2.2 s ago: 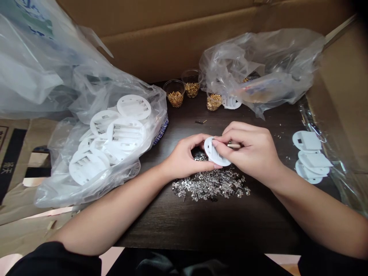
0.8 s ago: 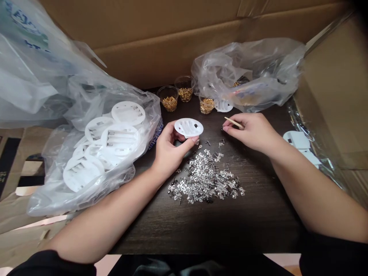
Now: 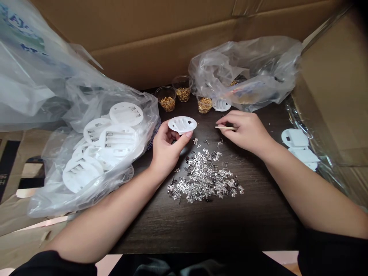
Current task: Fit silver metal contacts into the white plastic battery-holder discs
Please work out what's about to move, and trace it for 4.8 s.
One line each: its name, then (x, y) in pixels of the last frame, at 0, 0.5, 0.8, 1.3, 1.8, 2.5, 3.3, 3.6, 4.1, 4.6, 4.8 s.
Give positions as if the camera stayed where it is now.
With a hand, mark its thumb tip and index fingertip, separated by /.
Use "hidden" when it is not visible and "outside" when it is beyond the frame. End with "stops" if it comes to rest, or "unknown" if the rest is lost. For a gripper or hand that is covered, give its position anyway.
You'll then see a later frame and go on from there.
white plastic battery-holder disc: (182, 124) (176, 121) (178, 121) (179, 122) (179, 123) (177, 123) (207, 149) (208, 152) stops
thin wooden stick: (228, 128) (208, 143) (216, 139) (212, 147) (197, 148) (222, 141) (248, 126) (249, 131) (247, 137) (230, 156) (235, 152)
silver metal contact: hidden hidden hidden hidden hidden hidden (218, 133) (216, 138) (213, 141) (205, 145) (208, 146)
left hand: (193, 132)/(182, 122) (184, 126)/(178, 120) (186, 127)/(179, 121) (188, 128)/(180, 122) (188, 128)/(181, 123) (186, 130)/(179, 123) (212, 165)/(206, 139) (212, 168)/(208, 142) stops
right hand: (223, 127)/(217, 126) (200, 146)/(199, 144) (203, 144)/(202, 146) (205, 149)/(203, 151) (198, 152)/(196, 152) (205, 145)/(205, 142) (219, 131)/(218, 130) (216, 139)/(210, 129) (213, 144)/(211, 137) (210, 146)/(205, 147) (212, 148)/(209, 148)

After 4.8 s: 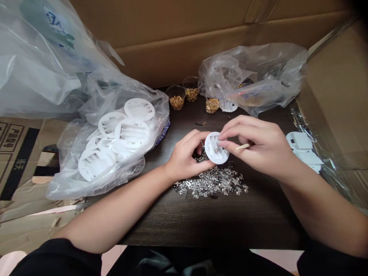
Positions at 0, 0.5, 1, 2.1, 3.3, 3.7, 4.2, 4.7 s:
thin wooden stick: (244, 146) (237, 155) (234, 153) (221, 163) (239, 102) (236, 106) (236, 108) (238, 111)
left hand: (218, 162)/(218, 138) (218, 159)/(217, 136) (219, 162)/(219, 140) (221, 167)/(219, 142) (218, 158)/(213, 146) (218, 159)/(213, 148) (217, 159)/(211, 149) (216, 158)/(209, 146)
right hand: (222, 142)/(218, 142) (224, 147)/(217, 148) (225, 145)/(213, 141) (221, 147)/(217, 144) (226, 76)/(237, 118) (229, 79)/(233, 122) (225, 89)/(232, 124) (229, 93)/(236, 124)

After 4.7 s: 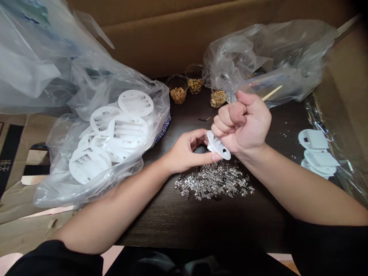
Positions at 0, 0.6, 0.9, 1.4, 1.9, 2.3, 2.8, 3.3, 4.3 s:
white plastic battery-holder disc: (219, 145) (218, 145) (219, 140) (233, 154) (222, 155) (220, 154) (218, 146) (219, 145) (204, 133)
thin wooden stick: (253, 107) (245, 105) (314, 54) (265, 178) (250, 192) (241, 192) (242, 184) (254, 176) (265, 127)
left hand: (223, 160)/(215, 146) (224, 159)/(217, 148) (223, 163)/(219, 130) (218, 165)/(232, 132) (216, 155)/(225, 146) (211, 150)/(219, 141) (207, 143)/(219, 136) (208, 144)/(215, 139) (208, 133)/(207, 119)
right hand: (245, 83)/(248, 122) (229, 90)/(238, 123) (273, 40)/(257, 95) (240, 158)/(238, 150) (235, 163)/(225, 160) (232, 161)/(220, 153) (230, 155)/(222, 147) (233, 153)/(222, 144) (234, 131)/(237, 132)

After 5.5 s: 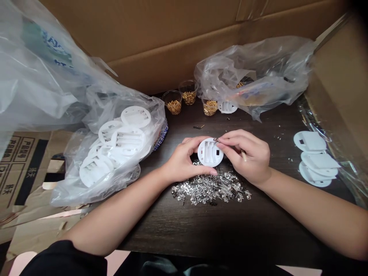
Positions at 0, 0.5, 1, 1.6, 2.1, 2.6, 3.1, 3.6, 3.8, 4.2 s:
white plastic battery-holder disc: (210, 153) (211, 154) (211, 155) (210, 154) (208, 153) (206, 147) (203, 144) stops
thin wooden stick: (244, 155) (242, 158) (240, 158) (239, 159) (230, 162) (226, 141) (219, 105) (220, 111) (220, 115) (227, 113)
left hand: (217, 180)/(213, 141) (218, 181)/(214, 144) (219, 181)/(215, 145) (220, 180)/(215, 145) (218, 178)/(213, 144) (215, 169)/(211, 139) (210, 163)/(208, 136) (210, 161)/(208, 139) (211, 160)/(207, 140) (212, 163)/(208, 138)
right hand: (219, 145)/(219, 146) (219, 148)/(219, 149) (218, 148)/(215, 144) (217, 148)/(211, 146) (215, 152)/(212, 148) unknown

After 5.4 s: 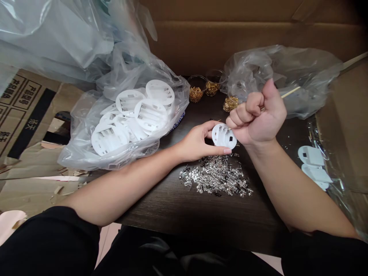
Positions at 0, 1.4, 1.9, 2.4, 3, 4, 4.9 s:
white plastic battery-holder disc: (224, 137) (227, 145) (225, 149) (225, 150) (231, 145) (208, 98) (107, 115)
thin wooden stick: (266, 107) (262, 176) (248, 178) (259, 174) (274, 137) (261, 78) (243, 149)
left hand: (232, 155)/(228, 131) (224, 146)/(229, 141) (221, 143)/(231, 140) (222, 142)/(232, 139) (226, 145)/(212, 158) outside (179, 199)/(174, 197)
right hand: (284, 68)/(261, 116) (239, 149)/(242, 143) (239, 153)/(236, 145) (238, 153)/(239, 144) (244, 133)/(235, 142) (219, 87)/(215, 93) (230, 149)/(226, 146)

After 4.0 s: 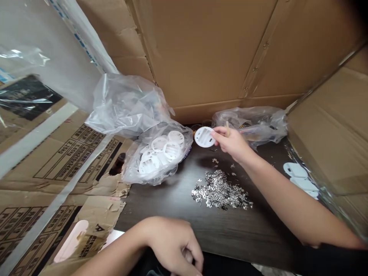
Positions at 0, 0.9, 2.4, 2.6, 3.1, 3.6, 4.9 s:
white plastic battery-holder disc: (205, 137) (150, 152) stops
thin wooden stick: (227, 127) (235, 167) (255, 167) (254, 160) (240, 177) (256, 165) (265, 158)
white plastic battery-holder disc: hidden hidden (227, 172) (219, 156) (215, 156) (217, 153) (220, 158)
silver metal contact: hidden hidden hidden hidden hidden (236, 168) (239, 156)
left hand: outside (194, 206)/(191, 207) (219, 179)/(218, 162) (223, 157)/(219, 159) (218, 154)/(217, 150) (222, 166)/(217, 149) (225, 169)/(218, 156)
right hand: (208, 133)/(208, 135) (226, 167)/(224, 166) (234, 171)/(229, 168) (232, 162)/(231, 163) (231, 173)/(229, 174) (236, 165)/(237, 170) (239, 154)/(238, 152)

